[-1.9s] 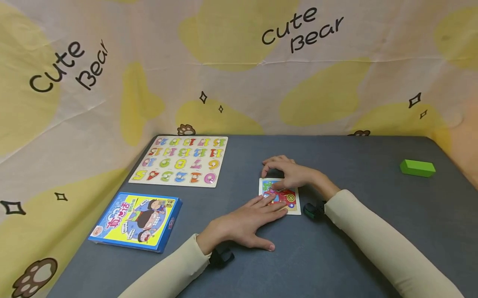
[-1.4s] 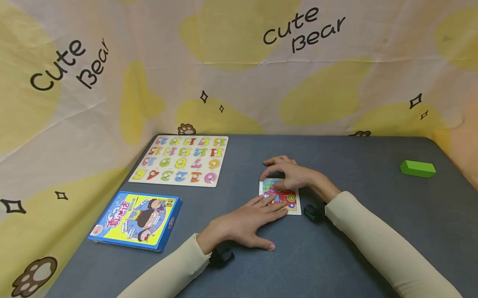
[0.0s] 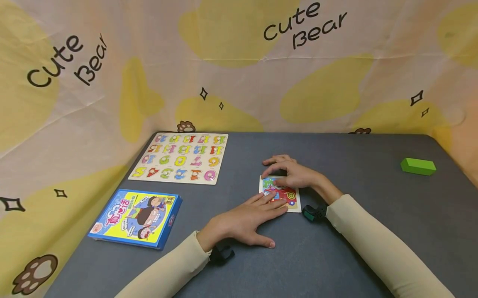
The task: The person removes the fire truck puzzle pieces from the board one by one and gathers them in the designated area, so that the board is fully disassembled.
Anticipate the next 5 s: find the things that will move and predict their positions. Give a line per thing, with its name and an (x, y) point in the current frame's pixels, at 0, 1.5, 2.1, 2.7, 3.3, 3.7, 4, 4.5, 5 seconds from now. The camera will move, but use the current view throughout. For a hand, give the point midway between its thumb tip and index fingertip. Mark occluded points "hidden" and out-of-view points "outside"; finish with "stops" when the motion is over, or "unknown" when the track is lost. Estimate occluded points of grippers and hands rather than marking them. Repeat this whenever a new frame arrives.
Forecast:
blue and green corner puzzle piece: (267, 182) (267, 182) (268, 179) (276, 162) (277, 157) (275, 155) (274, 151) (273, 147) (274, 146)
right hand: (266, 181) (264, 183) (266, 180) (274, 162) (276, 157) (277, 155) (275, 151) (275, 146) (277, 145)

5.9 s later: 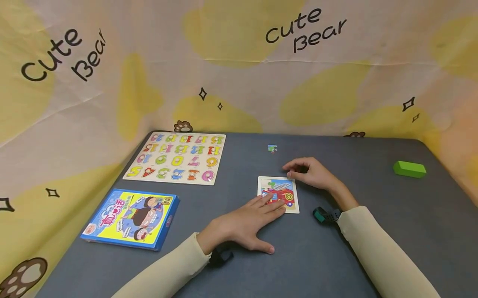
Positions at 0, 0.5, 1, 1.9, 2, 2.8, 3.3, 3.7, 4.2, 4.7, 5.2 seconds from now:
blue puzzle piece with green tab: (276, 183) (276, 183) (276, 183) (276, 183) (276, 183) (278, 183) (278, 183) (278, 183) (279, 182) (284, 175) (290, 164)
right hand: (284, 172) (283, 176) (274, 183) (275, 184) (275, 184) (275, 185) (273, 185) (273, 185) (275, 183) (282, 175) (288, 164)

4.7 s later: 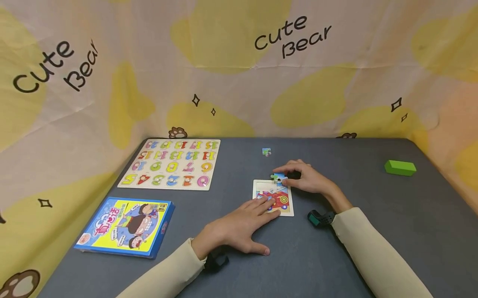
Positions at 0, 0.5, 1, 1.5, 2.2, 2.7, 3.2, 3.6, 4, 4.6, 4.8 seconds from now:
blue puzzle piece with green tab: (278, 177) (284, 166) (286, 156) (285, 153) stops
right hand: (275, 178) (281, 166) (283, 155) (282, 152) (287, 152) (286, 150) (286, 150) (287, 148) (287, 152) (278, 184) (278, 191)

